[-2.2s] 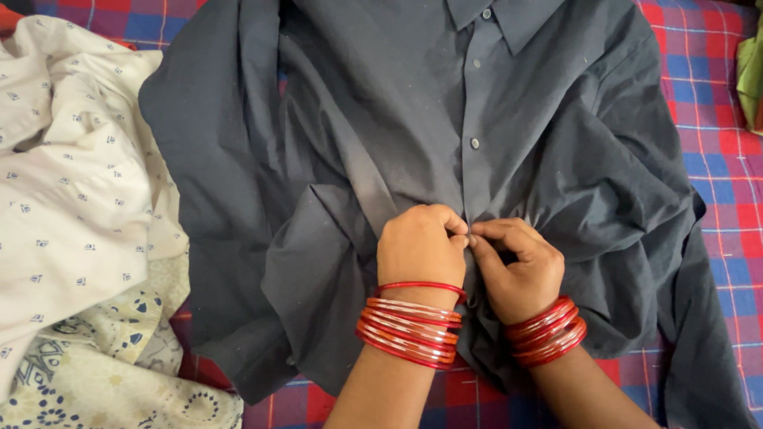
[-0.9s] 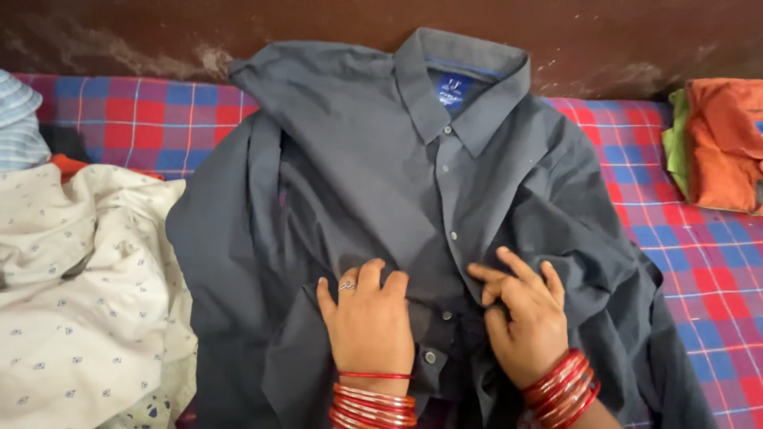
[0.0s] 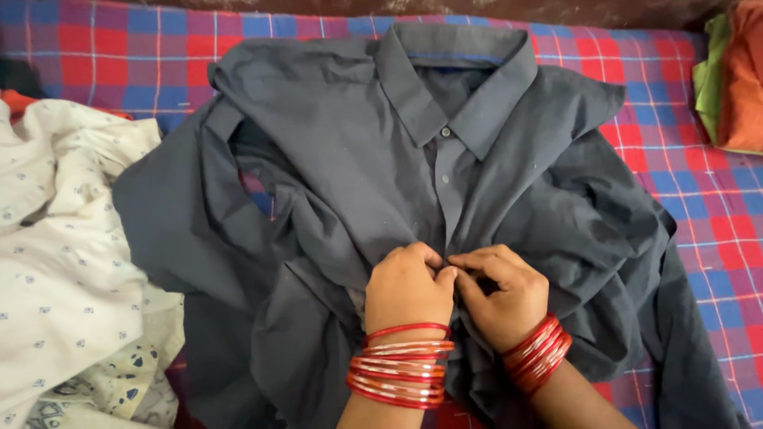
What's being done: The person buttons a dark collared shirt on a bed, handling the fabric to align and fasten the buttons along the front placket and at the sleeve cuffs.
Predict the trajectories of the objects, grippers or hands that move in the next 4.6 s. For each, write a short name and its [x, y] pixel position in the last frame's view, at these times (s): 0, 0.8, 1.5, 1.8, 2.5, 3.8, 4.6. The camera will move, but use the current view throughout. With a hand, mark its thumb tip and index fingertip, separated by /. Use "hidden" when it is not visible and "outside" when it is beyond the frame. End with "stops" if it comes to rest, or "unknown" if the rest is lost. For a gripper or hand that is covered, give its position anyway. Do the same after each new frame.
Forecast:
dark grey collared shirt: [411, 214] [415, 222] [414, 224] [414, 226] [416, 228] [403, 224] [390, 223]
left hand: [449, 268]/[433, 270] [440, 260]/[429, 258] [445, 263]/[436, 266] [443, 260]/[434, 262] [441, 266]/[442, 257] [433, 292]/[420, 297] [430, 260]/[420, 224]
right hand: [457, 269]/[457, 255] [450, 269]/[455, 261] [454, 270]/[461, 265] [456, 275]/[461, 266] [461, 271]/[463, 265] [518, 284]/[478, 266] [437, 261]/[448, 243]

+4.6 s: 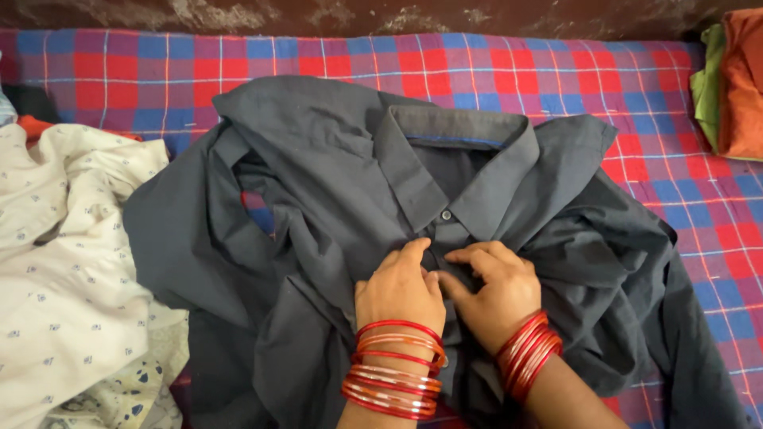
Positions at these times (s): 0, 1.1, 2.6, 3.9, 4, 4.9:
dark grey collared shirt: [393, 238] [398, 238] [402, 221] [398, 235] [397, 235] [375, 225]
left hand: [433, 275]/[422, 239] [443, 286]/[429, 250] [451, 278]/[439, 238] [448, 260]/[442, 243] [448, 256]/[439, 246] [428, 248]/[420, 244]
right hand: [440, 276]/[451, 258] [447, 252]/[459, 250] [487, 240]/[486, 213] [464, 248]/[466, 229] [469, 249]/[476, 235] [446, 243]/[448, 227]

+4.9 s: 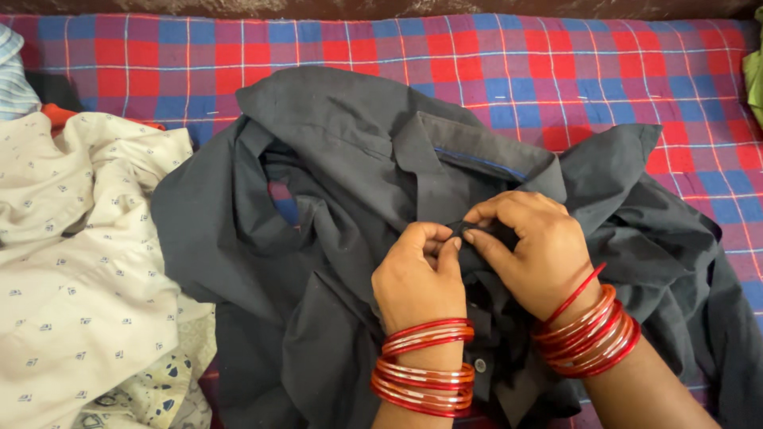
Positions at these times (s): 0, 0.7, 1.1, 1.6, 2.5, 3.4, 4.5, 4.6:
dark grey collared shirt: [399, 214] [407, 218] [407, 223] [433, 223] [436, 217] [465, 230] [455, 237] [458, 238]
left hand: [454, 239]/[446, 235] [457, 246]/[444, 244] [456, 253]/[452, 248] [438, 237]/[400, 198] [445, 239]/[422, 199] [454, 263]/[448, 216] [436, 249]/[411, 205] [410, 222]/[401, 188]
right hand: [473, 235]/[475, 218] [466, 239]/[472, 232] [482, 252]/[476, 238] [477, 258]/[472, 247] [470, 238]/[503, 216] [547, 215]/[563, 206] [545, 215]/[558, 206] [543, 216]/[557, 207]

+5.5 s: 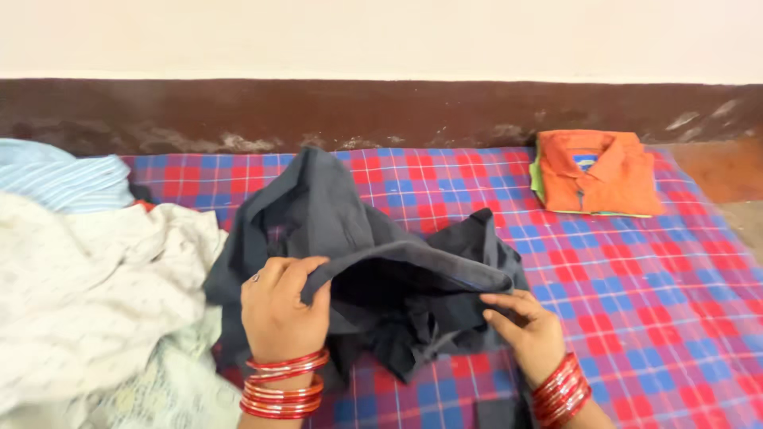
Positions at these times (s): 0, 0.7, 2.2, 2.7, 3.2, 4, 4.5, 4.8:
dark grey collared shirt: [370, 274] [538, 384] [600, 398] [374, 311] [619, 285] [513, 412] outside outside
left hand: [327, 281]/[322, 262] [531, 383]/[509, 234] [637, 232]/[608, 158] unknown
right hand: [486, 321]/[485, 304] [616, 382]/[616, 311] [712, 204]/[640, 170] [624, 224]/[621, 209] outside/[711, 143] [712, 267]/[697, 194] [632, 283]/[626, 269] [656, 256]/[631, 254]

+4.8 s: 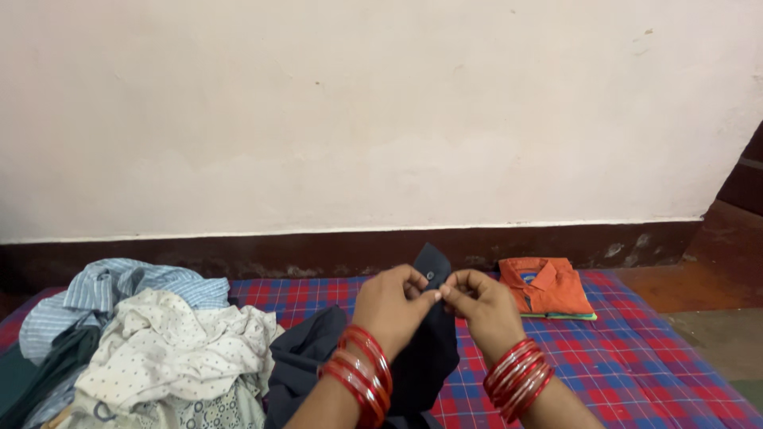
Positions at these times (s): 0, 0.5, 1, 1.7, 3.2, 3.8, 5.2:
dark grey collared shirt: [411, 369] [380, 396] [375, 413] [374, 415] [395, 416] [375, 386] [450, 333]
left hand: [433, 293]/[420, 287] [428, 284]/[424, 282] [431, 288]/[424, 286] [434, 290]/[430, 290] [465, 292]/[438, 230] [372, 246]/[369, 237] [438, 305]/[419, 239]
right hand: [445, 288]/[443, 291] [437, 290]/[442, 292] [441, 290]/[445, 284] [440, 295]/[447, 297] [473, 265]/[477, 243] [470, 282]/[491, 240] [486, 240]/[498, 215]

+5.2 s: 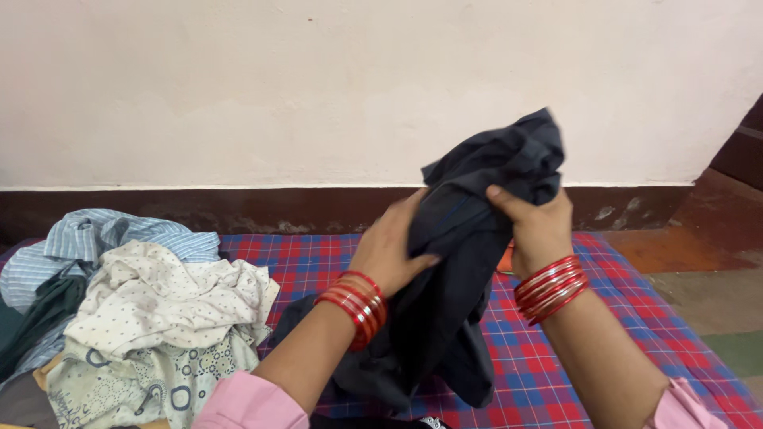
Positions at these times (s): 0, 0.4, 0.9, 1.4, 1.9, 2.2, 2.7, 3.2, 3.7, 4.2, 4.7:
dark grey collared shirt: [447, 286] [434, 279] [442, 311] [450, 291] [449, 292] [446, 327] [453, 334] [500, 321] [441, 364] [462, 349] [427, 359]
left hand: [435, 258]/[420, 188] [350, 206]/[348, 204] [476, 166]/[497, 158] [405, 233]/[401, 226] [351, 185]/[358, 182] [484, 230]/[475, 193] [415, 245]/[423, 223] [296, 210]/[294, 207] [428, 234]/[430, 223] [408, 191]/[397, 188] [413, 230]/[423, 232]
right hand: [492, 191]/[506, 164] [541, 190]/[559, 163] [464, 236]/[466, 205] [512, 191]/[505, 170] [553, 191]/[590, 140] [448, 242]/[442, 231] [455, 230]/[450, 220] [561, 186]/[559, 177] [429, 274]/[426, 220] [473, 225]/[459, 225] [457, 296]/[433, 274]

